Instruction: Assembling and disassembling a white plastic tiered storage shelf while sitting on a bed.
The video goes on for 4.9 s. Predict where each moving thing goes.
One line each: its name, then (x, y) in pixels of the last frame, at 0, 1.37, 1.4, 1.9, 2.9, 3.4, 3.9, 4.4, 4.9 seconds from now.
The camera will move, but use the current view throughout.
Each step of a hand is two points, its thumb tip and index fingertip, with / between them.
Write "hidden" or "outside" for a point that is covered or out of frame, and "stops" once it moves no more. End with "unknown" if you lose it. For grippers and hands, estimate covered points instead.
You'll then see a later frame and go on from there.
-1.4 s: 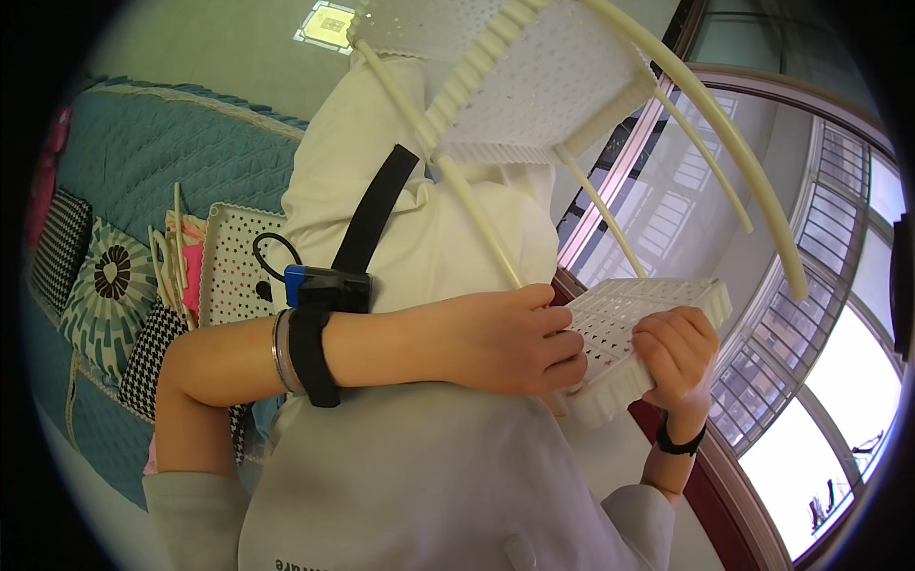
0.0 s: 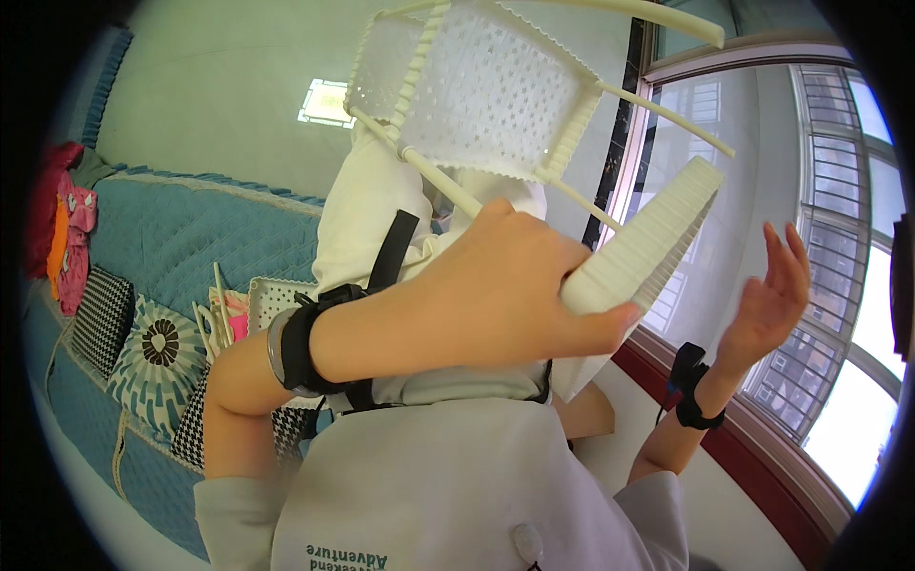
white perforated plastic tray: (639, 264) (685, 197) (687, 212) (641, 207) (766, 200) hidden hidden hidden hidden
white tiered shelf frame with rods: (493, 97) (700, 134) (697, 136) (695, 105) (742, 82) (604, 148) (636, 160) (703, 180) (656, 132)
right hand: (743, 269)/(777, 242) (679, 233)/(683, 224) (679, 236)/(683, 227) (673, 248)/(680, 240) (681, 221)/(686, 213) (714, 237)/(704, 220) (768, 253)/(785, 222) (760, 230)/(778, 216) (766, 216)/(799, 222)

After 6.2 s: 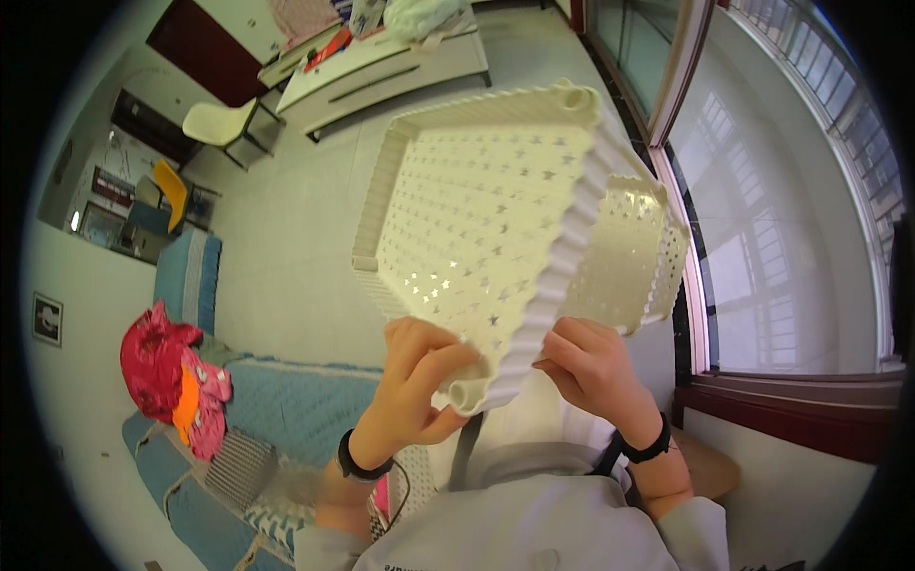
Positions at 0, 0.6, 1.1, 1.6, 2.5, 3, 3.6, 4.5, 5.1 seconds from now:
white perforated plastic tray: (483, 240) (421, 349) (393, 339) (408, 355) (428, 364) (423, 376) (443, 356) (443, 336) (423, 309)
white tiered shelf frame with rods: (618, 260) (572, 283) (572, 286) (573, 289) (591, 304) (586, 298) (586, 295) (529, 283) (554, 271)
left hand: (480, 398)/(473, 357) (455, 419)/(441, 388) (389, 386)/(407, 383) (412, 421)/(429, 407) (432, 411)/(447, 404) (429, 427)/(445, 421) (450, 410)/(473, 407) (446, 337)/(443, 313) (441, 365)/(428, 326)
right hand: (533, 357)/(531, 331) (506, 402)/(491, 382) (499, 418)/(492, 402) (502, 420)/(497, 404) (510, 444)/(520, 430) (510, 451)/(516, 438) (520, 445)/(512, 432) (507, 390)/(490, 378) (510, 382)/(496, 361)

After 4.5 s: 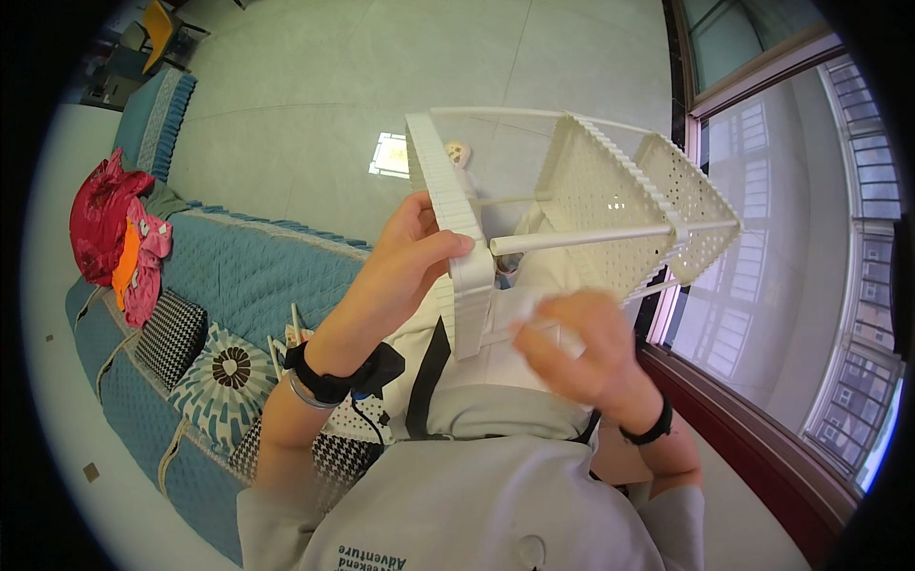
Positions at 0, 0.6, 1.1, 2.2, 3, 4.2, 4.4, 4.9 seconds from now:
white perforated plastic tray: (455, 231) (441, 186) (414, 216) (418, 209) (443, 221) (476, 213) (454, 213) (467, 196)
white tiered shelf frame with rods: (612, 207) (630, 203) (625, 217) (625, 213) (651, 234) (636, 172) (635, 174) (667, 226)
left hand: (464, 236)/(459, 198) (448, 277)/(439, 213) (444, 322)/(417, 266) (459, 325)/(432, 274) (470, 332)/(446, 285) (450, 271)/(446, 217) (510, 245)/(415, 149) (492, 256)/(449, 142)
right hand: (530, 335)/(522, 318) (525, 317)/(520, 287) (500, 350)/(518, 335) (504, 356)/(520, 342) (508, 385)/(509, 373) (589, 276)/(579, 262) (558, 286)/(551, 273) (571, 342)/(585, 308)

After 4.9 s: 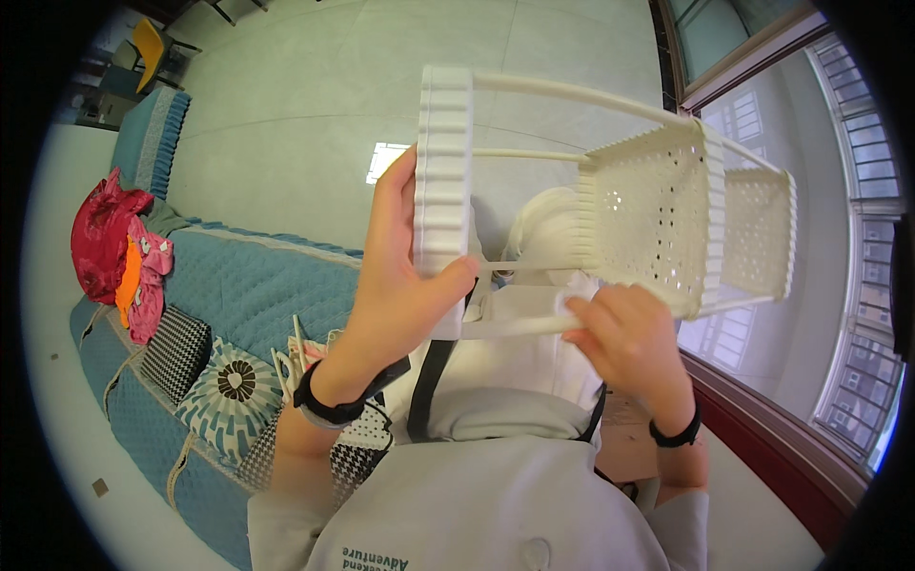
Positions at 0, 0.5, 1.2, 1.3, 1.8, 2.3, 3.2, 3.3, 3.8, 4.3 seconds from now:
white perforated plastic tray: (445, 200) (418, 213) (427, 220) (428, 218) (441, 227) (498, 247) (459, 270) (442, 260) (414, 236) (430, 215)
white tiered shelf frame with rods: (650, 217) (647, 234) (647, 235) (647, 234) (650, 235) (659, 252) (631, 243) (622, 237) (552, 191) (612, 223)
left hand: (472, 256)/(425, 149) (451, 292)/(418, 227) (462, 299)/(432, 257) (461, 297)/(435, 254) (475, 315)/(444, 258) (518, 370)/(507, 321) (465, 249)/(452, 203) (484, 270)/(479, 241) (494, 281)/(482, 256) (461, 377)/(466, 358)
right hand: (560, 338)/(572, 303) (525, 342)/(508, 321) (516, 348)/(516, 331) (517, 349)/(517, 332) (522, 355)/(520, 334) (535, 397)/(530, 374) (519, 383)/(501, 362) (530, 377)/(508, 355) (538, 254)/(545, 228) (528, 365)/(532, 346)

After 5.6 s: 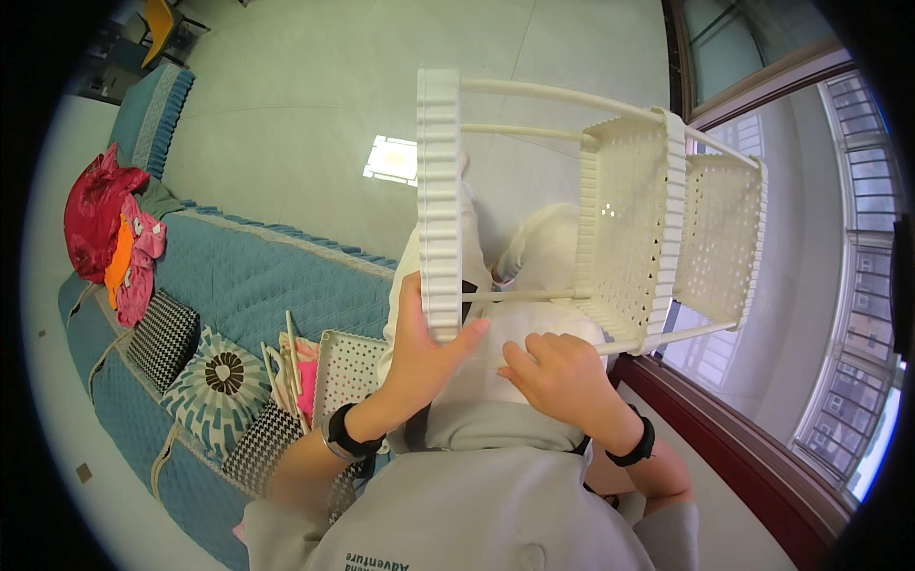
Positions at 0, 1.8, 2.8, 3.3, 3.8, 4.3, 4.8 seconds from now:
left hand: (476, 320)/(449, 273) (463, 328)/(440, 274) (463, 329)/(438, 277) (470, 330)/(447, 279) (473, 336)/(446, 285) (469, 328)/(439, 282) (473, 336)/(445, 292)

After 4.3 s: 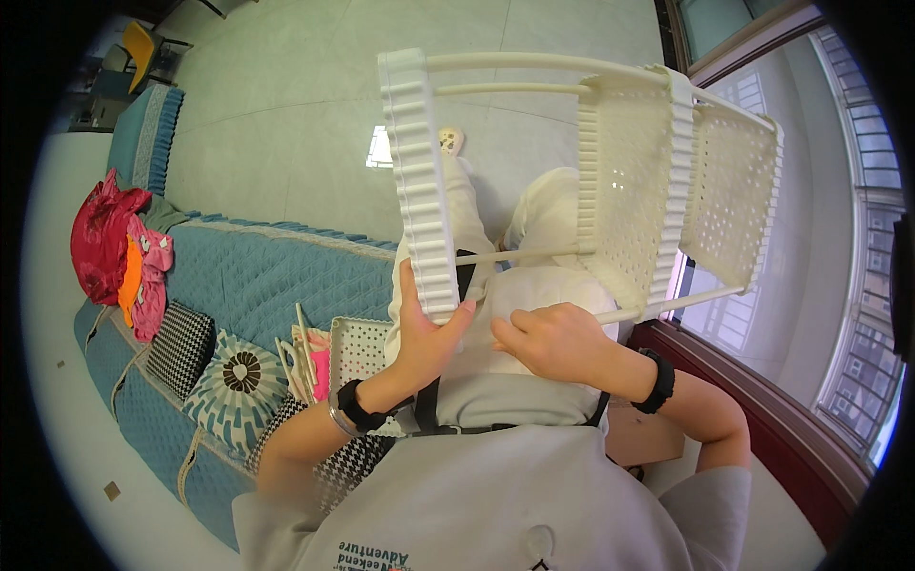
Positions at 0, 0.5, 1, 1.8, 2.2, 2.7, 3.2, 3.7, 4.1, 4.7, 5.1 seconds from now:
white perforated plastic tray: (420, 186) (426, 190) (410, 202) (436, 200) (418, 179) (515, 172) (507, 183) (456, 219) (441, 224) stops
white tiered shelf frame with rods: (635, 191) (643, 197) (659, 205) (643, 179) (640, 138) (668, 230) (665, 239) (651, 235) (640, 230) (635, 229) (607, 210)
left hand: (470, 300)/(435, 256) (474, 309)/(442, 266) (423, 195)/(369, 116) (479, 217)/(451, 154) (457, 283)/(449, 263) (526, 273)/(508, 212) (517, 301)/(501, 233) (481, 333)/(458, 262) (467, 326)/(442, 270) (437, 273)/(384, 199) (464, 221)/(418, 155)
right hand: (503, 348)/(515, 333) (507, 351)/(520, 338) (495, 352)/(497, 337) (606, 180)/(618, 150) (580, 262)/(588, 246) (541, 326)/(550, 307) (521, 340)/(516, 317) (504, 368)/(493, 349) (498, 366)/(491, 345) (500, 364)/(490, 342) (511, 349)/(500, 331)

